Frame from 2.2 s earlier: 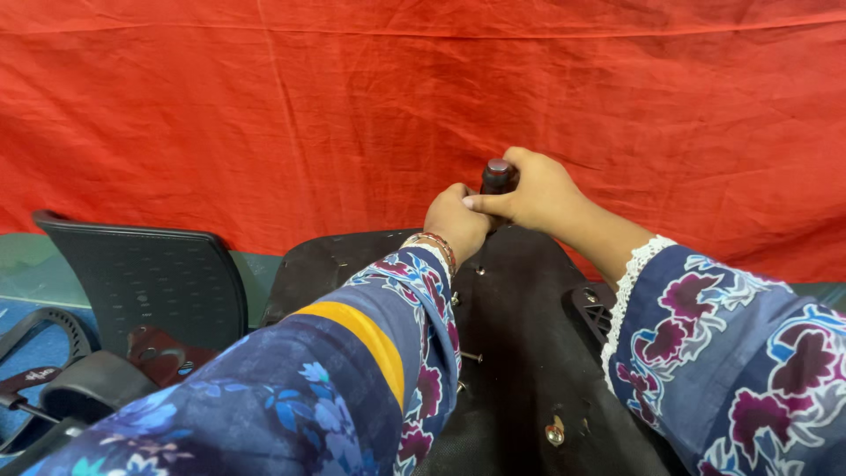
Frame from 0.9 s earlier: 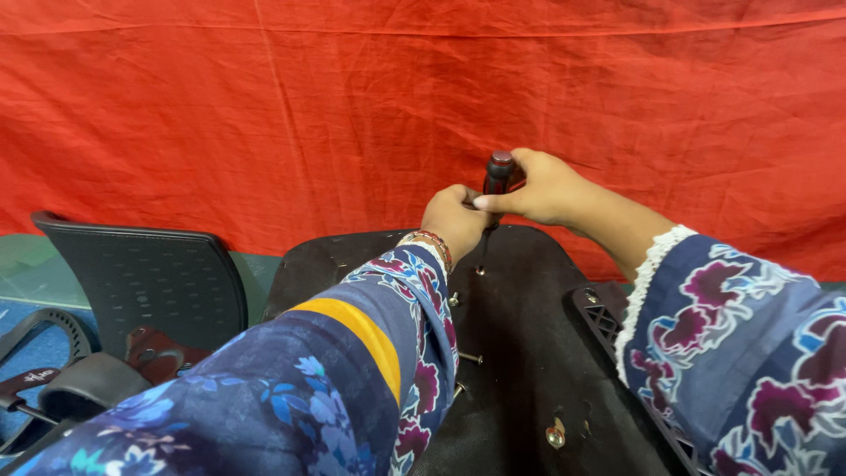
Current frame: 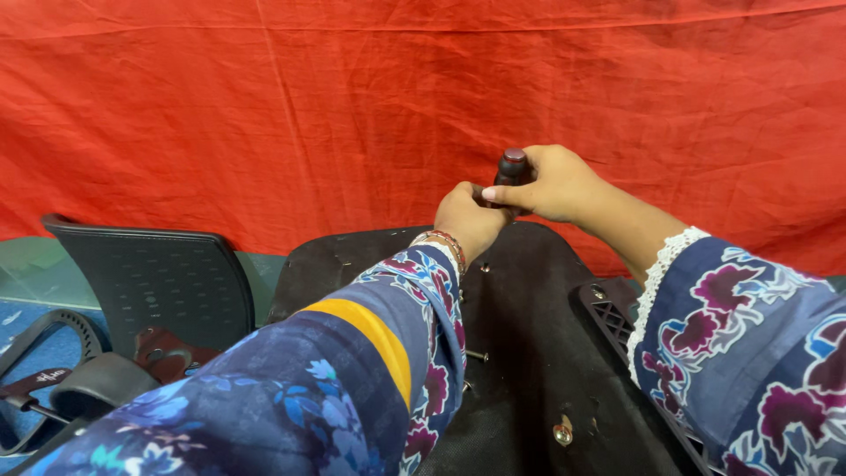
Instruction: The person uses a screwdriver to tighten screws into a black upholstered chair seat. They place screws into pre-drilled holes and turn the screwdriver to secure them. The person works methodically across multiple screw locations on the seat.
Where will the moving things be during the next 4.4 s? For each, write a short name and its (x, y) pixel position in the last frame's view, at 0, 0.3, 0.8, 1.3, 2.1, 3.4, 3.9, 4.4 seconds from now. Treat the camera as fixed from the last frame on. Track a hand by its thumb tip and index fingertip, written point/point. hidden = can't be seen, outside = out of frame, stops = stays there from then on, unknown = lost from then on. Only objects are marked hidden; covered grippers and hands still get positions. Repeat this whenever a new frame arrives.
left hand: (517, 212)/(490, 205) (517, 203)/(492, 197) (511, 202)/(477, 191) (513, 211)/(482, 204) (501, 208)/(483, 205) (509, 198)/(495, 194) (505, 204)/(481, 190) (497, 214)/(490, 200)
right hand: (485, 198)/(506, 192) (482, 191)/(489, 172) (486, 193)/(501, 172) (485, 198)/(516, 183) (483, 198)/(519, 180) (480, 189)/(484, 168) (480, 191)/(492, 174) (478, 190)/(511, 171)

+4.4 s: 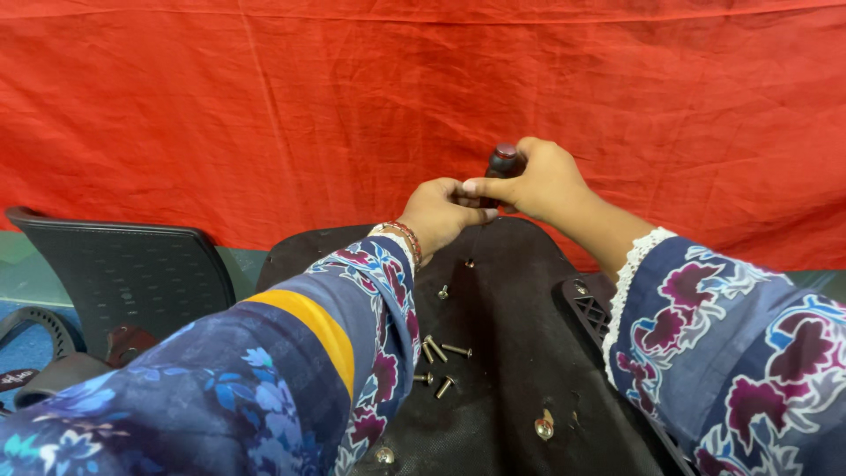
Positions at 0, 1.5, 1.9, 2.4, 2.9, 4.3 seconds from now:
screwdriver with red and black handle: (493, 190) (494, 191) (508, 194) (525, 200) (510, 196) (514, 197)
small dark screw: (469, 262) (469, 262) (481, 261) (488, 267) stops
left hand: (493, 213)/(486, 200) (496, 216)/(478, 211) (477, 252)/(451, 230) (487, 330)/(450, 283) stops
right hand: (474, 189)/(508, 171) (471, 192)/(504, 188) (495, 187)/(516, 183) (505, 198)/(521, 183) (497, 192)/(500, 167) (501, 200)/(528, 171)

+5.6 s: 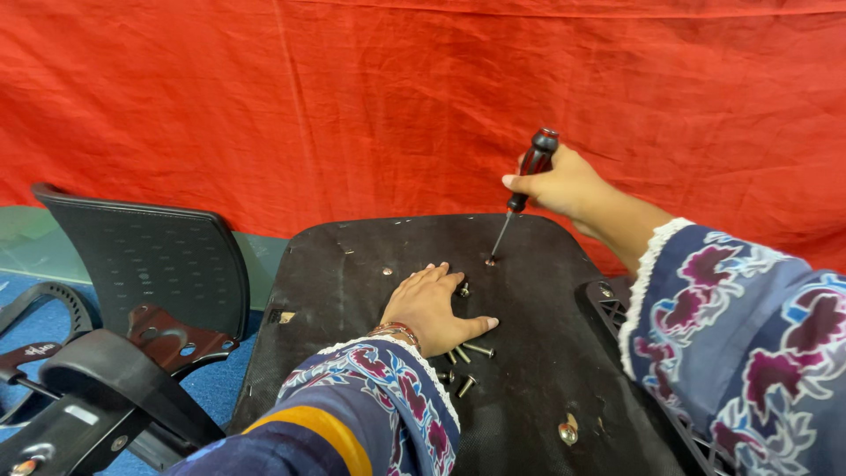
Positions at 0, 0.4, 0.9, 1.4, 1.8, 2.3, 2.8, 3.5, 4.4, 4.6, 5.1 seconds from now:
screwdriver with red and black handle: (524, 186) (519, 187) (504, 185) (511, 186) (517, 181) (517, 181) (524, 184) (520, 179) stops
right hand: (501, 178)/(516, 163) (500, 179)/(512, 160) (495, 184)/(494, 158) (502, 184)/(497, 155) (501, 178)/(501, 156) (504, 176)/(519, 152) (509, 180)/(535, 171) (505, 174)/(507, 154) (505, 174)/(517, 159) (500, 171)/(517, 165) (515, 172)/(522, 143)

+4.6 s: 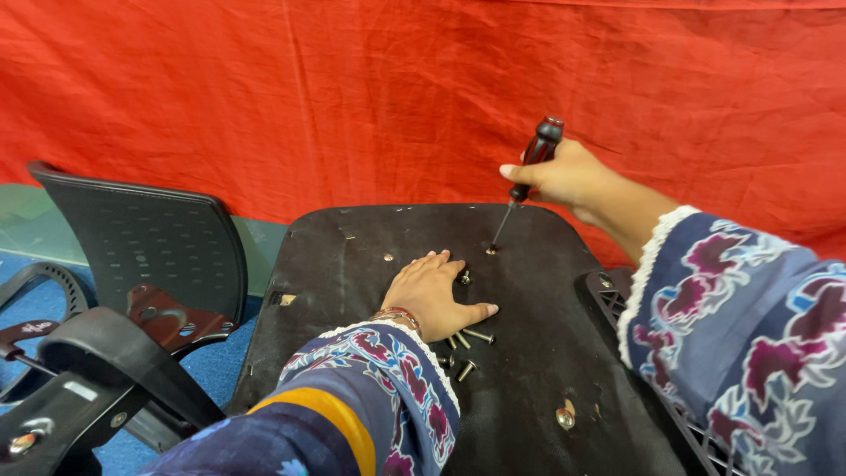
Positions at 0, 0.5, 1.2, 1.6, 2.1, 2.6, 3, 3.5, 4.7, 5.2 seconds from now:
right hand: (506, 170)/(523, 165) (521, 171)/(528, 143) (512, 174)/(532, 163) (521, 174)/(536, 170) (511, 176)/(514, 151) (518, 172)/(533, 156) (514, 173)/(534, 157) (520, 180)/(550, 182) (518, 173)/(534, 166) (520, 164)/(532, 153)

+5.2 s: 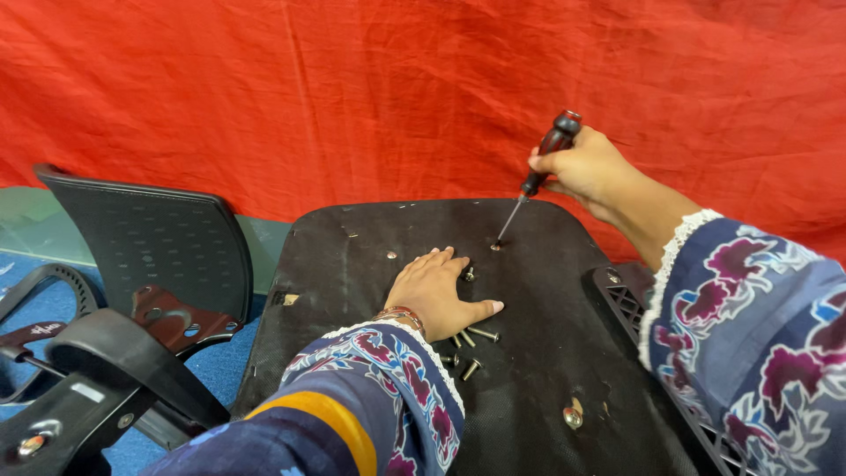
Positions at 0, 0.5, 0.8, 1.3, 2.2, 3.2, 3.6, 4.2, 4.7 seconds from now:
right hand: (524, 158)/(535, 145) (508, 169)/(520, 152) (514, 161)/(522, 145) (517, 169)/(533, 156) (523, 168)/(539, 173) (530, 166)/(555, 157) (531, 171)/(553, 158) (521, 164)/(529, 142) (518, 160)/(533, 151)

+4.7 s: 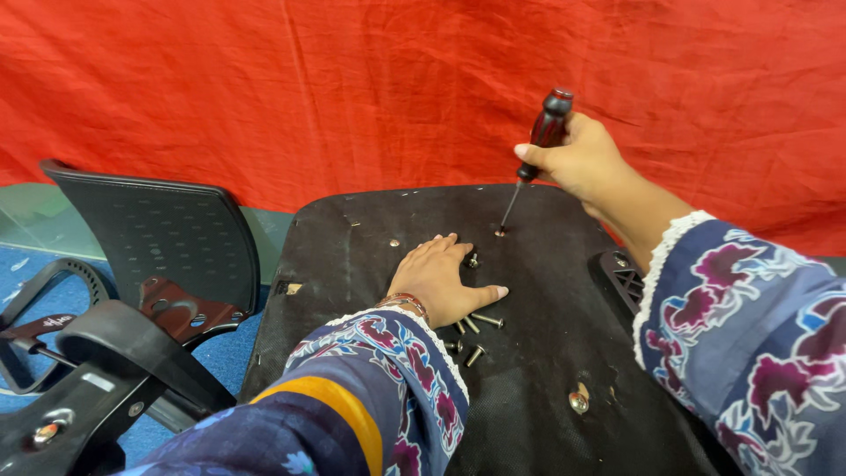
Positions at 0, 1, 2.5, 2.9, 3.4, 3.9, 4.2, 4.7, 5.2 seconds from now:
screwdriver with red and black handle: (535, 155) (521, 155) (532, 157) (541, 174) (515, 203) (517, 207) (504, 231) (496, 232) (495, 226)
small dark screw: (501, 230) (498, 232) (493, 229) (484, 230) (460, 236) (457, 220) hidden hidden hidden
left hand: (501, 294)/(464, 248) (499, 296)/(462, 249) (494, 289)/(456, 247) (480, 266)/(452, 244) (489, 271)/(454, 244) (468, 227)/(443, 221) (431, 243)/(400, 216) (421, 299)/(399, 260) (441, 266)/(410, 230)
right hand: (518, 144)/(534, 134) (506, 150)/(522, 129) (535, 151)/(534, 135) (533, 148)/(562, 176) (523, 179)/(560, 212) (517, 205)/(541, 204) (492, 259)/(517, 234) (488, 258)/(512, 239) (492, 252)/(512, 239)

